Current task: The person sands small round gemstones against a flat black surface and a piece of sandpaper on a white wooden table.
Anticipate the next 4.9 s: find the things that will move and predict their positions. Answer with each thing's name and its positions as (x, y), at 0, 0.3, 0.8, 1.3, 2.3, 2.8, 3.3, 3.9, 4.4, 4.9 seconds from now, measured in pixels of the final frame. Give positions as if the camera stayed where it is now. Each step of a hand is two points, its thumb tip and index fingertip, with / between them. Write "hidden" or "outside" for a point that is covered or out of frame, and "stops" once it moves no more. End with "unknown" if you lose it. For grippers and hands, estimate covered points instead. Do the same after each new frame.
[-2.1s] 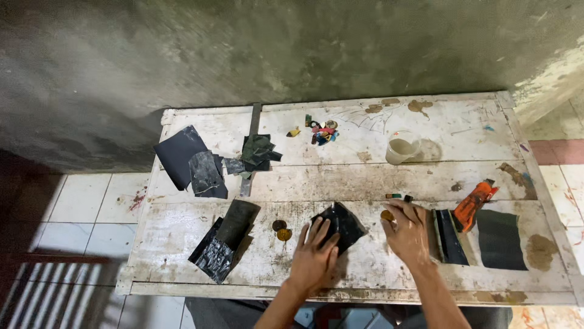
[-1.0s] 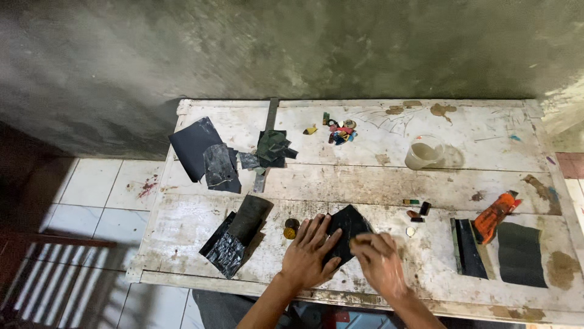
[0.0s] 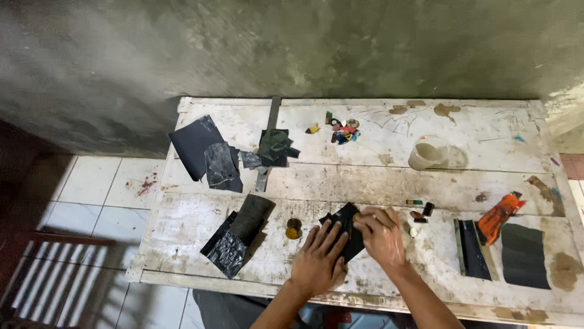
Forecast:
small round amber gemstone: (357, 218) (357, 221) (359, 240) (359, 227) (360, 229) (359, 227) (359, 225) (358, 218) stops
left hand: (343, 258)/(347, 234) (344, 257)/(346, 232) (354, 246)/(351, 212) (355, 246)/(359, 215) (356, 260)/(359, 211) stops
right hand: (355, 221)/(357, 221) (358, 224)/(358, 224) (358, 243)/(359, 243) (360, 228)/(359, 229) (362, 233)/(363, 236) (360, 230)/(361, 234) (363, 226)/(360, 232) (362, 217)/(359, 219) (356, 219)/(359, 221) (357, 217)/(360, 220)

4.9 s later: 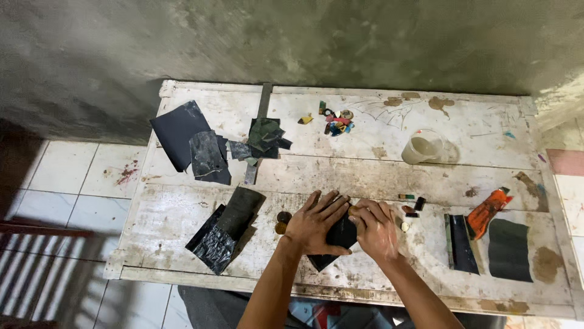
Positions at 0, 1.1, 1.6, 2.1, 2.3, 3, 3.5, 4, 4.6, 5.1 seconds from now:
small round amber gemstone: (352, 210) (349, 228) (349, 227) (349, 229) (350, 228) (352, 212) stops
right hand: (350, 213)/(353, 215) (356, 230)/(349, 236) (356, 230)/(351, 234) (347, 232)/(351, 237) (351, 230)/(353, 236) (353, 215)/(354, 216) (354, 216)/(352, 215) (350, 217)/(352, 218) (350, 213)/(352, 214) (350, 210)/(352, 212)

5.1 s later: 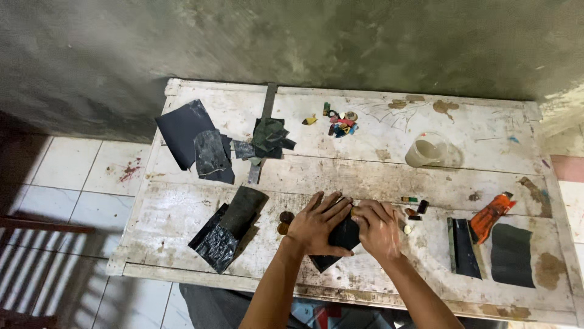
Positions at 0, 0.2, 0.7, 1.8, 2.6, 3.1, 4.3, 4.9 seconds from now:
small round amber gemstone: (355, 211) (352, 236) (353, 230) (352, 235) (356, 217) (357, 220) (355, 211) (354, 222)
right hand: (353, 213)/(355, 214) (357, 242)/(353, 242) (357, 233)/(353, 236) (352, 238)/(354, 243) (357, 219)/(356, 220) (360, 222)/(357, 224) (352, 213)/(354, 217) (351, 225)/(356, 229)

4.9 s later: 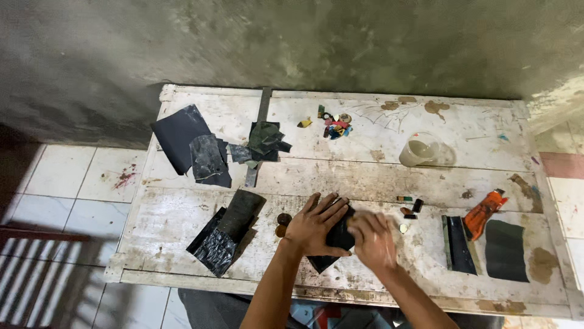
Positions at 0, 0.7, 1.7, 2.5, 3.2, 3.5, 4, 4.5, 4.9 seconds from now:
small round amber gemstone: (350, 222) (364, 211) (354, 227) (350, 226) (346, 238) (344, 210) (338, 248) (334, 255) (348, 236)
left hand: (347, 257)/(348, 207) (348, 257)/(348, 205) (347, 255)/(348, 205) (348, 256)/(348, 207) (345, 253)/(346, 201) (346, 251)/(336, 203) (338, 301)/(319, 260) (334, 303)/(324, 264) (336, 299)/(324, 265)
right hand: (347, 225)/(352, 229) (361, 217)/(362, 205) (355, 231)/(355, 220) (346, 228)/(352, 231) (349, 240)/(346, 241) (345, 211)/(345, 213) (339, 252)/(337, 244) (332, 257)/(332, 255) (357, 242)/(347, 239)

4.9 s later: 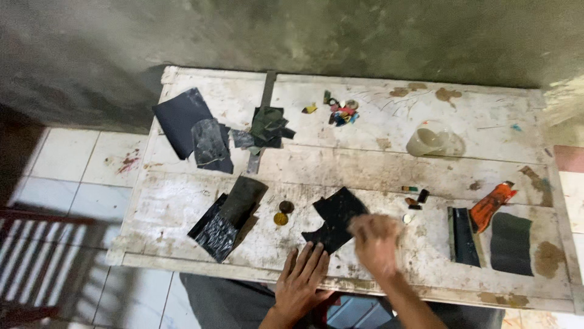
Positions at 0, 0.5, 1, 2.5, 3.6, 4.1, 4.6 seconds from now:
small round amber gemstone: (352, 225) (350, 229) (348, 230) (344, 233) (338, 241) (336, 243) (341, 238)
right hand: (362, 231)/(352, 228) (353, 227)/(350, 234) (353, 225)/(350, 232) (345, 234)/(344, 235) (336, 245)/(337, 241) (333, 247)/(336, 242) (340, 243)/(342, 237)

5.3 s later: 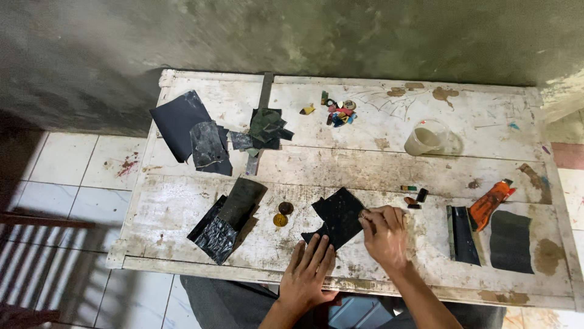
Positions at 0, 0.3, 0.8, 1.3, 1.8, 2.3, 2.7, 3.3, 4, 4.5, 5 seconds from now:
small round amber gemstone: (363, 215) (339, 238) (336, 234) (332, 228) (328, 215) (326, 202) (332, 226) (333, 233) (332, 220) (335, 231) (333, 226)
right hand: (362, 217)/(364, 213) (339, 240)/(341, 237) (335, 236)/(336, 237) (331, 231)/(332, 227) (329, 217)/(331, 217) (325, 204)/(325, 203) (335, 229)/(332, 228) (342, 241)/(332, 235) (330, 231)/(327, 227) (337, 241)/(332, 234) (334, 233)/(331, 231)

